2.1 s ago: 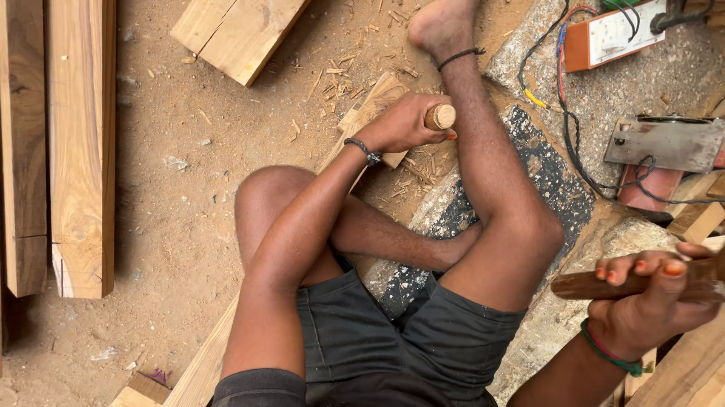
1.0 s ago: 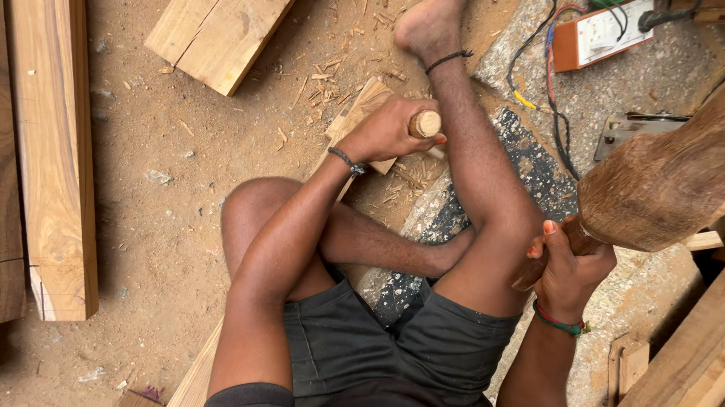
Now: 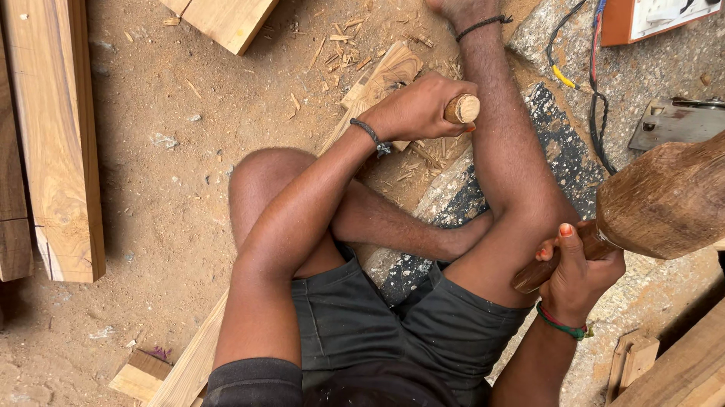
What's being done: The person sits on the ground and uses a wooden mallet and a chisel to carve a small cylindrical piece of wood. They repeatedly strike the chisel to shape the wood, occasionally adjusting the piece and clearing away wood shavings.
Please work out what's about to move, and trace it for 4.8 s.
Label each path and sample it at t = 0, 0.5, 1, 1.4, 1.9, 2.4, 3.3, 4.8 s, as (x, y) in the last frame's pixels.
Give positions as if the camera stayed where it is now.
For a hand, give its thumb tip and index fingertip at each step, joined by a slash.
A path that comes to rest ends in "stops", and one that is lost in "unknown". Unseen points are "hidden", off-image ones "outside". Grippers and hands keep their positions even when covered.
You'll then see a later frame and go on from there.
wooden mallet: (651, 206) (661, 214) (620, 171) (492, 136) (454, 146) (442, 137) (569, 213) (470, 151)
wooden-handled chisel: (459, 110) (458, 119) (447, 112) hidden hidden hidden (415, 104) (402, 113)
left hand: (471, 132)/(470, 109) (469, 139)/(475, 111) (463, 138)/(468, 116) (450, 131)/(459, 99) (423, 132)/(433, 97) (406, 122)/(413, 92) (436, 122)/(425, 112) (422, 122)/(424, 99)
right hand: (565, 224)/(585, 225) (572, 228)/(589, 232) (535, 225)/(556, 226) (500, 207)/(534, 196) (477, 212)/(507, 199) (462, 202)/(492, 193) (513, 256)/(514, 252) (468, 220)/(493, 211)

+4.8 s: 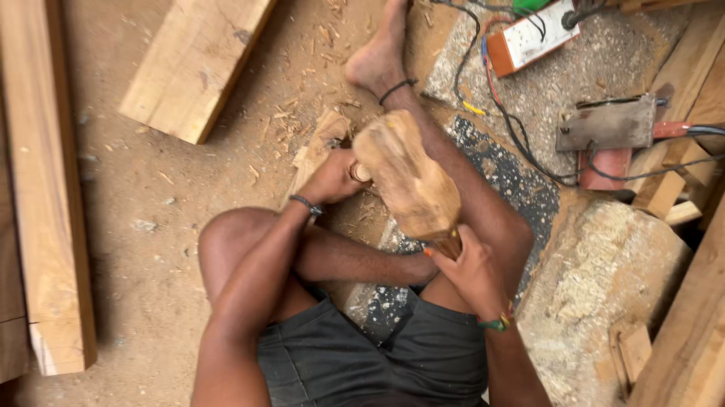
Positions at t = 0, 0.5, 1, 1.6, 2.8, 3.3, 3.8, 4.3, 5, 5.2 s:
wooden mallet: (417, 190) (519, 228) (524, 232) (520, 229) (524, 217) (523, 217) (522, 219) (523, 219) (528, 217) (557, 216)
wooden-handled chisel: (359, 172) (208, 182) (207, 288) (207, 365) (61, 194) (317, 129) (293, 118) (330, 128) (333, 142) (330, 139)
long narrow wooden plank: (306, 172) (306, 172) (298, 179) (304, 175) (302, 190) stops
left hand: (377, 176)/(375, 158) (235, 178)/(202, 169) (244, 365)/(199, 354) (233, 380)/(215, 361) (129, 200)/(64, 150) (341, 140)/(327, 128) (330, 124)/(314, 121) (358, 132)/(342, 126) (363, 153)/(350, 143) (357, 149)/(341, 145)
right hand: (429, 249)/(450, 237) (478, 276)/(480, 278) (486, 277)/(486, 276) (485, 273)/(483, 272) (486, 260)/(485, 262) (484, 260)/(481, 264) (484, 262)/(482, 265) (484, 261)/(483, 264) (484, 259)/(485, 261) (498, 256)/(504, 256)

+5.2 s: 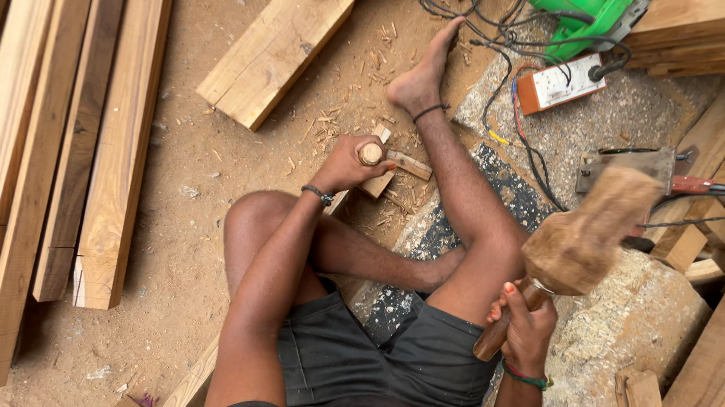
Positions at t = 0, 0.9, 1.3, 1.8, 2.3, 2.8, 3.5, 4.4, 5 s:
wooden mallet: (572, 251) (436, 166) (549, 235) (565, 259) (577, 269) (606, 245) (478, 147) (557, 277) (586, 245)
wooden-handled chisel: (369, 154) (365, 148) (337, 70) (382, 109) (402, 122) (388, 118) (394, 108) (428, 175) (388, 147)
left hand: (391, 166)/(378, 160) (388, 165)/(383, 149) (367, 74)/(350, 79) (403, 127)/(389, 105) (421, 134)/(402, 112) (408, 127)/(394, 112) (410, 119)/(400, 104) (444, 180)/(433, 168) (412, 136)/(403, 122)
right hand: (511, 283)/(517, 285) (458, 217)/(480, 199) (498, 283)/(509, 287) (508, 301)/(513, 303) (531, 326)/(539, 311) (619, 217)/(616, 221) (487, 204)/(503, 194) (513, 319)/(520, 320) (542, 305)/(553, 308)

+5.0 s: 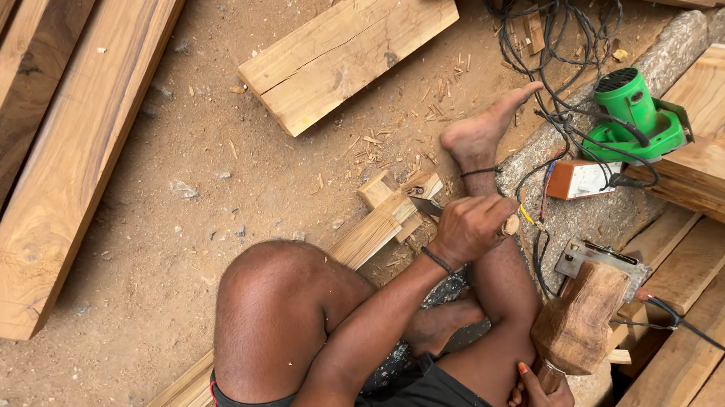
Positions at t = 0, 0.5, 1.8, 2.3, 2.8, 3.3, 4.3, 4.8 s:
wooden mallet: (574, 330) (569, 327) (560, 322) (559, 325) (556, 328) (557, 329) (558, 327) (570, 328)
wooden-handled chisel: (476, 218) (463, 217) (463, 202) (450, 198) (440, 197) stops
left hand: (505, 218)/(511, 207) (508, 215)/(496, 199) (476, 219)/(467, 203) (468, 214)/(457, 199) (460, 216)/(445, 201) (460, 214)/(443, 203) (458, 212)/(441, 202) (462, 209)/(445, 196)
right hand: (522, 370)/(531, 374) (519, 365)/(529, 357) (517, 355)/(521, 362) (516, 357)/(519, 362) (516, 363)/(515, 364) (515, 364)/(512, 366) (517, 362)/(513, 364) (501, 263)/(519, 257)

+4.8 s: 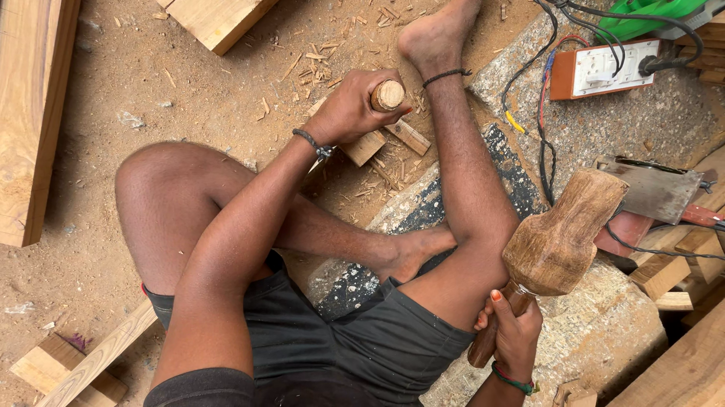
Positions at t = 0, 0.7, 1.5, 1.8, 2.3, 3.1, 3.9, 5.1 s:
wooden mallet: (551, 251) (564, 263) (687, 342) (722, 346) (469, 141) (571, 202) (571, 173) (588, 252)
wooden-handled chisel: (386, 96) (366, 112) (388, 104) (389, 104) (383, 117) outside (203, 6) (365, 84)
left hand: (413, 114)/(395, 102) (395, 124)/(380, 118) (409, 122)/(397, 109) (410, 122)/(401, 106) (399, 129)/(394, 113) (227, 7)/outside (257, 19)/(228, 7) (393, 97)/(377, 92)
right hand: (468, 179)/(494, 172) (427, 26)/outside (415, 22)/outside (413, 20)/outside (455, 204)/(492, 187) outside (424, 19)/outside (409, 7)/outside

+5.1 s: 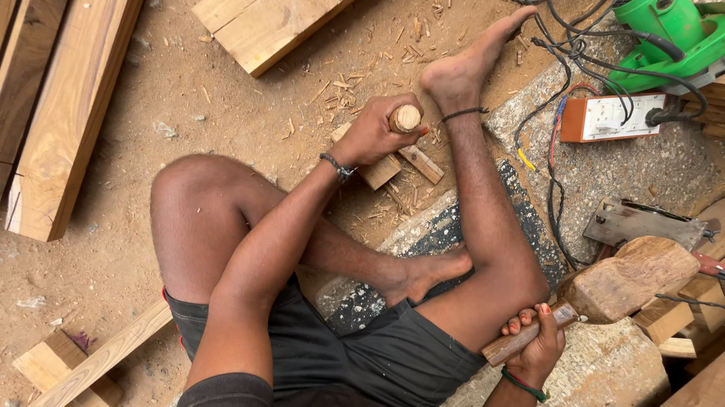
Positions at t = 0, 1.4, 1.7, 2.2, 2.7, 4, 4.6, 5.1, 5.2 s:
wooden mallet: (606, 288) (642, 259) (685, 282) (521, 153) (569, 265) (550, 273) (555, 271) (558, 266) (562, 266)
wooden-handled chisel: (403, 119) (415, 123) (420, 127) (399, 130) (380, 94) (288, 128) (327, 186) (342, 156) (356, 153)
left hand: (428, 132)/(414, 126) (439, 141)/(426, 126) (441, 145)/(433, 127) (419, 141)/(411, 127) (406, 106)/(387, 98) (333, 124)/(295, 116) (357, 199)/(351, 171) (376, 169)/(360, 162) (387, 168)/(372, 160)
right hand: (446, 52)/(531, 9) (543, 274)/(558, 274) (601, 261)/(656, 265) (540, 219)/(570, 225) (501, 307)/(514, 309) (488, 312)/(486, 308) (492, 307)/(491, 307) (494, 303)/(494, 303) (495, 302)/(494, 302)

